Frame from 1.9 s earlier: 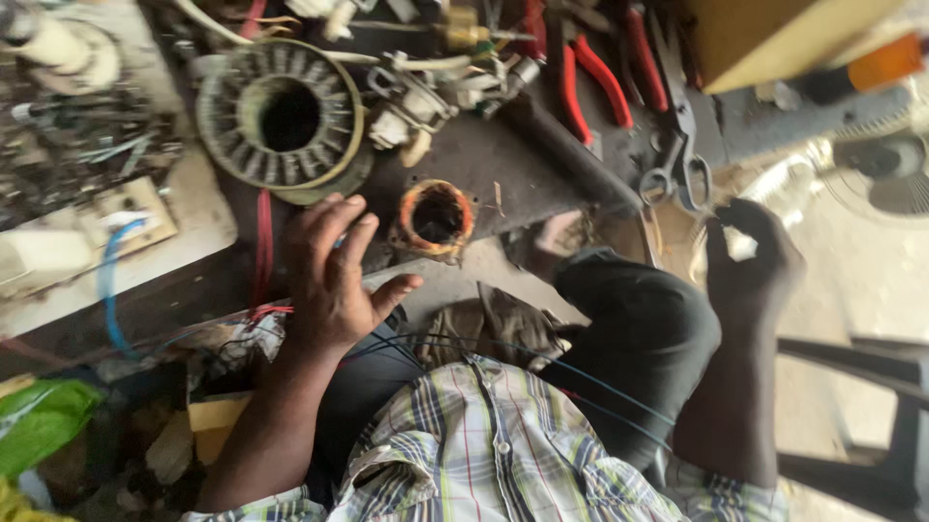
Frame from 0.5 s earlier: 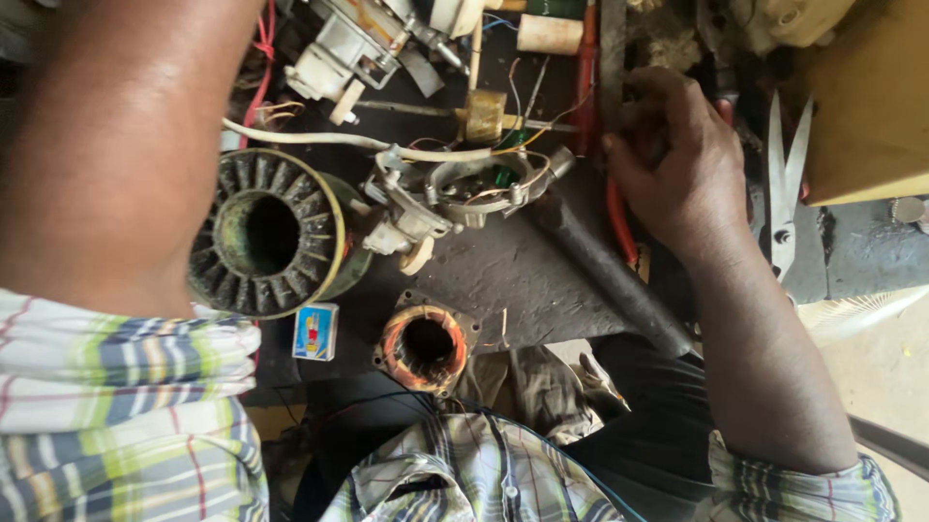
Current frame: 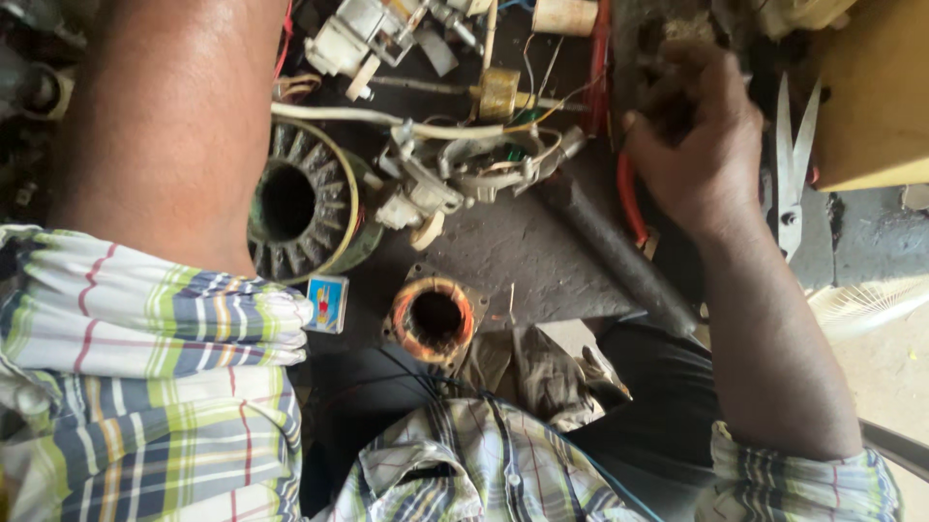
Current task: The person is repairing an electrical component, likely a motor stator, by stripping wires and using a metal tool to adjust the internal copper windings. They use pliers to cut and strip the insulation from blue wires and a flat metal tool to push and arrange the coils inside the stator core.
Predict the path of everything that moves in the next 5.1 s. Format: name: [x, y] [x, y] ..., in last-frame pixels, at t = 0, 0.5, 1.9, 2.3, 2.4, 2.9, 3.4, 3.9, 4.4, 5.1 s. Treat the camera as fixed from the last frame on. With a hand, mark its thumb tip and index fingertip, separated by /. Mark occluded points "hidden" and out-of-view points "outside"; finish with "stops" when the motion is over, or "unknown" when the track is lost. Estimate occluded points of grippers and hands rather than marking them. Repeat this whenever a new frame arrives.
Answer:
small motor stator with copper windings: [434, 318] [434, 318] [472, 335] [473, 335] [471, 335] [474, 339] [473, 342] [473, 355] [470, 348] [469, 348]
flat metal hacksaw blade: hidden hidden [592, 500] [527, 465] [521, 455] [517, 451] [515, 451] [551, 460] [527, 459] [517, 450]
right hand: [638, 119]/[671, 58] [752, 179]/[743, 157] [545, 425]/[546, 425] [493, 428]/[491, 409] [490, 422]/[488, 402] [490, 414]/[486, 398] [485, 411]/[484, 399] [504, 409]/[512, 406] [490, 435]/[490, 405] [483, 400]/[483, 400]

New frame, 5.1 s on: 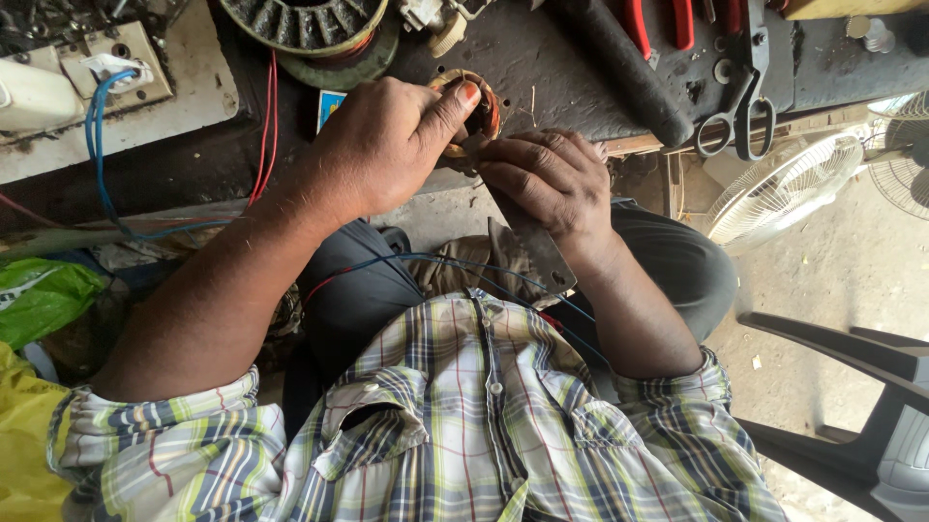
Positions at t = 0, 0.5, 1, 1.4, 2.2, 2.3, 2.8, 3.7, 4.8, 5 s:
small motor stator with copper windings: [463, 116] [462, 116] [467, 115] [471, 122] [485, 118] [488, 116] [501, 109] [505, 108] [501, 111] [508, 120]
flat metal hacksaw blade: [524, 222] [522, 222] [524, 222] [564, 217] [590, 144] [591, 147] [593, 147] [606, 208] [540, 235] [563, 244]
left hand: [472, 93]/[456, 137] [470, 95]/[446, 141] [474, 98]/[441, 148] [477, 97]/[449, 140] [498, 119]/[443, 157] [504, 117]/[448, 153] [508, 120]/[448, 163] [504, 108]/[452, 149] [505, 113]/[482, 147] [505, 111]/[487, 149]
right hand: [484, 177]/[484, 164] [484, 178]/[482, 164] [486, 182]/[484, 166] [525, 150]/[533, 148] [541, 147]/[552, 136] [541, 147]/[550, 138] [543, 143]/[553, 136] [564, 191]/[589, 174] [511, 202]/[515, 169] [537, 180]/[542, 167]

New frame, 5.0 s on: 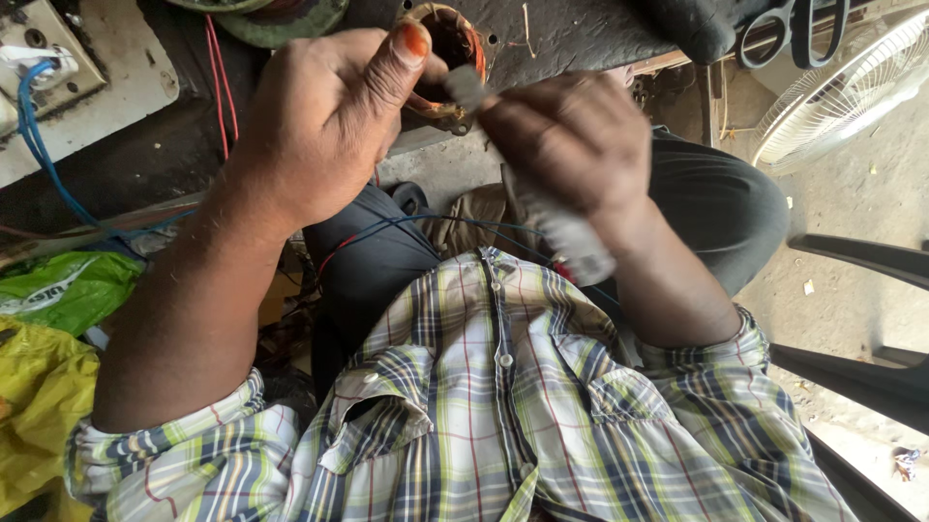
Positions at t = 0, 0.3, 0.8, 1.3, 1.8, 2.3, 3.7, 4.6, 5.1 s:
small motor stator with copper windings: [438, 62] [435, 55] [441, 68] [445, 66] [444, 63] [442, 73] [432, 50] [423, 89] [418, 77]
flat metal hacksaw blade: [534, 196] [642, 78] [565, 54] [550, 64] [576, 64] [601, 58] [718, 119] [645, 227] [560, 205]
left hand: [410, 52]/[428, 102] [421, 84]/[387, 135] [440, 88]/[398, 150] [437, 83]/[398, 152] [416, 84]/[448, 108] [411, 94]/[431, 126] [440, 197]/[441, 135] [467, 187]/[475, 179] [480, 185]/[476, 178]
right hand: [493, 126]/[488, 111] [555, 96]/[557, 85] [517, 79]/[552, 43] [512, 81]/[549, 28] [516, 89]/[539, 57] [550, 84]/[581, 45] [643, 114]/[667, 101] [649, 236]/[664, 232] [574, 214]/[572, 189]

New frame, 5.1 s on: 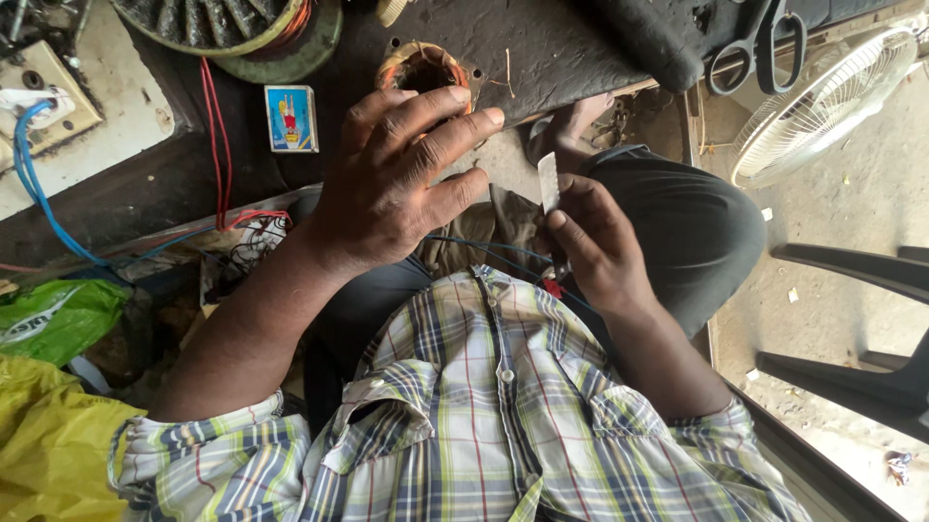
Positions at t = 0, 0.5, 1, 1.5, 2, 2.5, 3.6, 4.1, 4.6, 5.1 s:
flat metal hacksaw blade: [552, 206] [486, 207] [491, 228] [528, 224] [486, 200] [515, 241] [507, 211] [493, 224] [485, 204] [513, 221]
left hand: [480, 187]/[477, 182] [480, 186]/[478, 175] [473, 183]/[479, 168] [477, 185]/[475, 182] [480, 186]/[480, 181] [481, 187]/[487, 158] [481, 187]/[483, 163] [477, 186]/[478, 141] [484, 187]/[480, 158] [473, 189]/[479, 172]
right hand: [565, 213]/[562, 190] [501, 205]/[511, 178] [501, 212]/[512, 199] [518, 212]/[545, 192] [495, 194]/[504, 170] [512, 220]/[533, 197] [509, 203]/[527, 171] [498, 217]/[515, 188] [491, 196]/[507, 164] [496, 209]/[531, 182]

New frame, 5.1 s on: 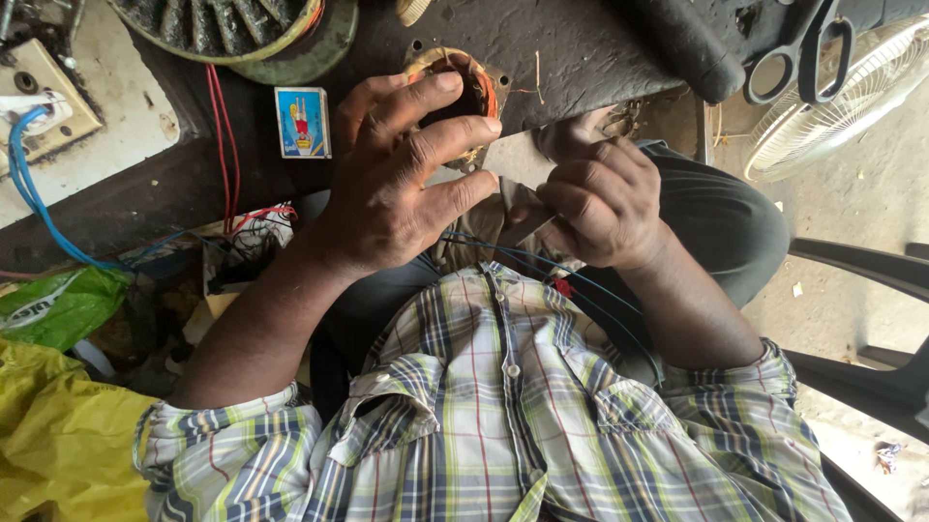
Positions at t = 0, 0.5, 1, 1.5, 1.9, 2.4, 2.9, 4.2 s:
flat metal hacksaw blade: [525, 226] [490, 220] [507, 200] [524, 179] [524, 204] [517, 260] [511, 216] [509, 173]
right hand: [508, 213]/[545, 187] [496, 214]/[516, 190] [522, 184]/[553, 165] [499, 219]/[531, 180] [495, 222]/[528, 206] [531, 253]/[516, 231] [493, 243]/[511, 201] [494, 209]/[508, 159]

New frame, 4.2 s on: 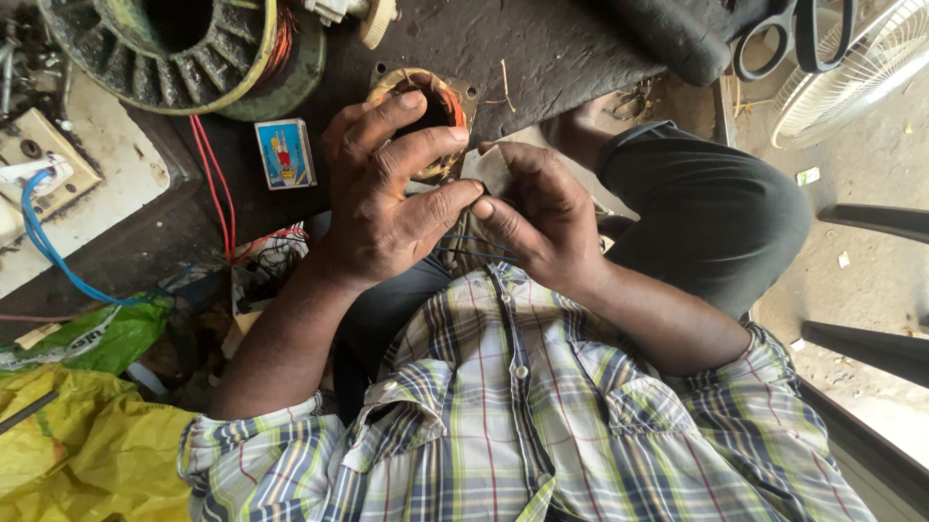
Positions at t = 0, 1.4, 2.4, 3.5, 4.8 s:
small motor stator with copper windings: [418, 120] [461, 90] hidden hidden hidden
flat metal hacksaw blade: [496, 174] [564, 135] [566, 136] [575, 134] [533, 161]
left hand: [478, 199]/[475, 192] [511, 139]/[508, 120] [525, 122]/[527, 112] [528, 114]/[526, 111] [525, 131]/[519, 128]
right hand: [486, 213]/[493, 161] [523, 139]/[512, 142] [510, 157]/[515, 147] [516, 161]/[524, 151] [544, 168]/[564, 133]

